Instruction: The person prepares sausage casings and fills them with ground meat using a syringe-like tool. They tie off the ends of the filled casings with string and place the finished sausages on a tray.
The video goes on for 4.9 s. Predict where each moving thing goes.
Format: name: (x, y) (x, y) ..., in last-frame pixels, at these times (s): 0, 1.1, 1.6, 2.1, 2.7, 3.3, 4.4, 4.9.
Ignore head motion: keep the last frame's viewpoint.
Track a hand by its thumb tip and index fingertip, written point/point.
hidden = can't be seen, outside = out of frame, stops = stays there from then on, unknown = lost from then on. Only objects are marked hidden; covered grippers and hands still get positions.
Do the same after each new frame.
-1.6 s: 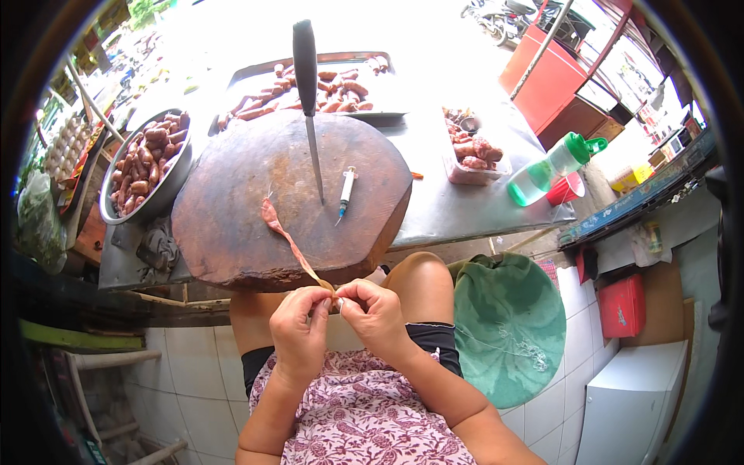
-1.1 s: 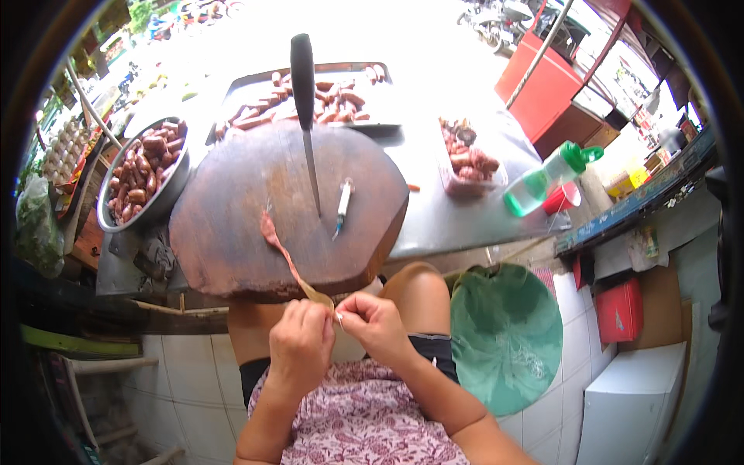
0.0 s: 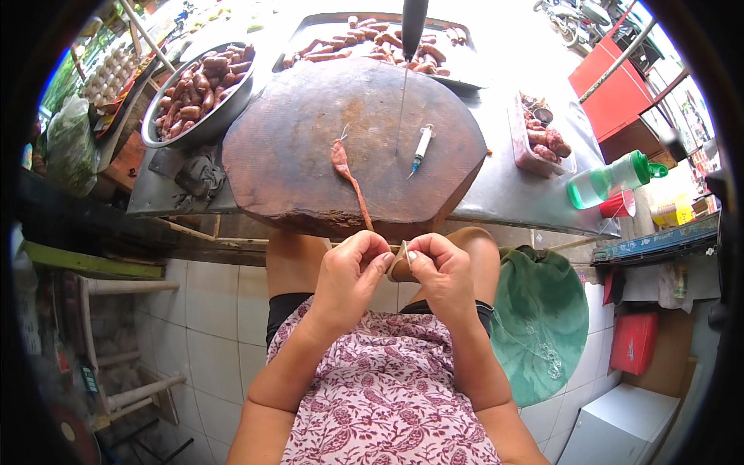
piece of white string: (402, 250) (480, 268) stops
left hand: (385, 254)/(382, 254) (379, 275)/(379, 252) (384, 271)/(381, 251) (390, 267)/(392, 258) (386, 270)/(382, 265) (385, 273)/(381, 264) (376, 271)/(376, 272) (368, 256)/(370, 258)
right hand: (410, 252)/(407, 252) (427, 280)/(423, 261) (406, 270)/(403, 252) (401, 264)/(399, 253) (399, 269)/(398, 265) (393, 267)/(390, 266) (393, 279)/(393, 274) (386, 274)/(381, 268)

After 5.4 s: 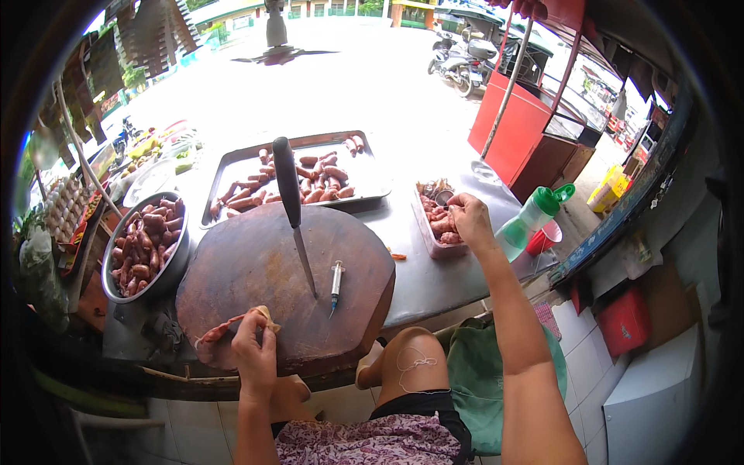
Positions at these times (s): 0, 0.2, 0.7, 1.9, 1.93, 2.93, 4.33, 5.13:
sausage casing with a tied end: (230, 323) (241, 321) (243, 320) (274, 363) (274, 360) (277, 356) (284, 350) (287, 362)
small metal funnel: (444, 198) (446, 199) (477, 185) (358, 394) (359, 395) (360, 394) (365, 383) (373, 379)
left hand: (265, 331)/(262, 327) (275, 340)/(272, 335) (274, 338)/(271, 334) (313, 376)/(314, 374) (317, 377)/(318, 375) (321, 379)/(321, 379) (335, 382)/(332, 380) (345, 391)/(337, 384)
right hand: (450, 206)/(450, 206) (452, 198)/(458, 198) (481, 183)/(477, 181) (354, 385)/(350, 372) (354, 384)/(350, 371) (352, 388)/(341, 367) (366, 369)/(363, 370) (377, 348)/(353, 343)

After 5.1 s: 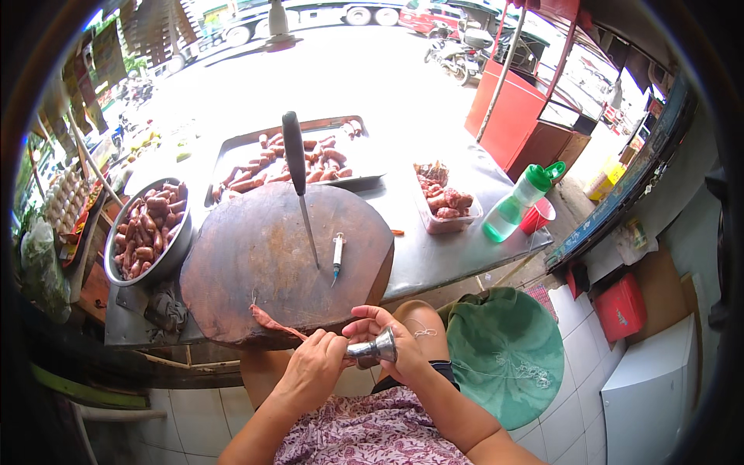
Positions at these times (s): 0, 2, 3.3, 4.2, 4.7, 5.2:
sausage casing with a tied end: (291, 331) (278, 328) (268, 330) (259, 334) (265, 357) (303, 374)
small metal funnel: (375, 348) (340, 320) hidden (311, 353) (325, 378) (346, 395)
lump of ground meat: hidden (383, 272) hidden (310, 349) (333, 370) (342, 388)
left hand: (347, 360)/(340, 352) (340, 325)/(335, 297) (315, 340)/(311, 303) (297, 363)/(309, 321) (323, 393)/(327, 343) (312, 398)/(317, 320)
right hand: (378, 315)/(355, 312) (377, 279)/(372, 251) (289, 395)/(285, 301) (354, 336)/(345, 285) (341, 384)/(337, 374) (339, 393)/(345, 384)

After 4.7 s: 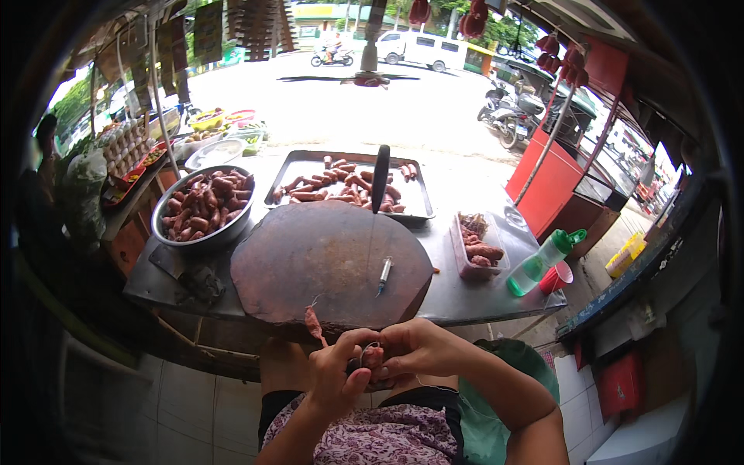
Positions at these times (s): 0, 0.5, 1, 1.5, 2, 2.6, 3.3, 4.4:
sausage casing with a tied end: (317, 331) (342, 358) (363, 378) (380, 395) hidden hidden hidden hidden
small metal funnel: (365, 360) (379, 379) (385, 382) (382, 368) (389, 371) (388, 374) hidden (390, 376)
lump of ground meat: (372, 357) (374, 375) (378, 376) hidden hidden hidden hidden hidden
left hand: (366, 368)/(370, 335) (359, 367)/(365, 316) (378, 360)/(385, 331) (379, 349)/(381, 326) (380, 354)/(388, 330) (387, 358)/(388, 337) (390, 361)/(388, 339) (392, 362)/(397, 351)
right hand: (374, 372)/(370, 364) (370, 380)/(373, 377) (369, 372)/(377, 367) (369, 362)/(371, 362) (377, 369)/(379, 369) (374, 372)/(378, 363) (380, 369)/(381, 364) (477, 273)/(479, 256)

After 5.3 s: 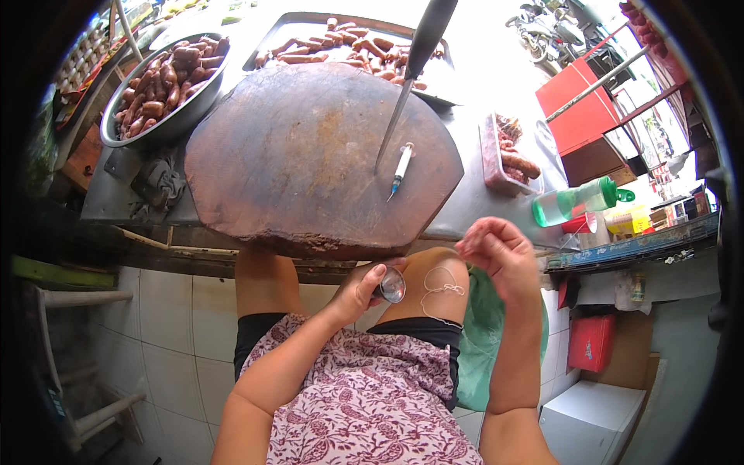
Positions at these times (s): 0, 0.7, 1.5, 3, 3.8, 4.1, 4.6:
small metal funnel: (391, 285) (383, 290) (400, 307) hidden hidden (388, 305) (387, 303)
lump of ground meat: (471, 245) (379, 293) hidden hidden hidden hidden hidden
left hand: (383, 264)/(402, 264) (370, 269)/(393, 262) (408, 301)/(413, 265) (395, 289)/(400, 264) stops
right hand: (486, 234)/(478, 229) (397, 305)/(390, 282) (400, 295)/(399, 301) (384, 293)/(384, 292) (381, 298)/(382, 295) (513, 194)/(519, 200) (505, 173)/(518, 173)

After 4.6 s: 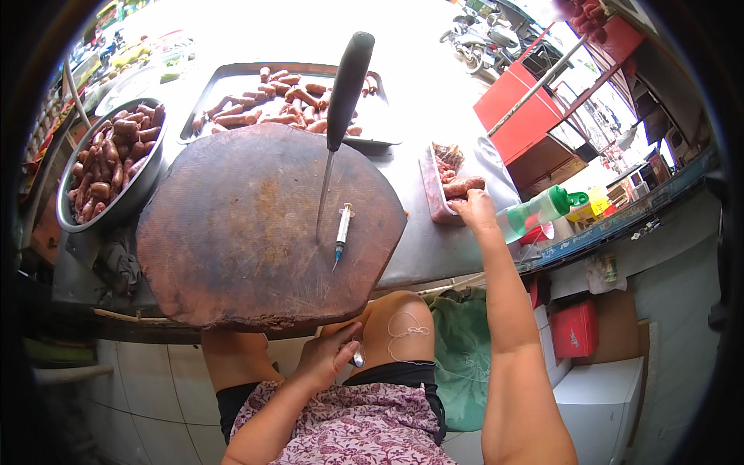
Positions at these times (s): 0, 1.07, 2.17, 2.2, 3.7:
lump of ground meat: hidden (453, 202) (361, 353) (356, 353) (363, 360)
left hand: (357, 345)/(357, 323) (352, 342)/(354, 328) (333, 342)/(355, 328) (334, 344)/(355, 328) (352, 352)/(366, 322)
right hand: (452, 203)/(465, 199) (452, 203)/(440, 188) (375, 353)/(366, 335) (366, 355)/(359, 336) (378, 346)/(373, 330)

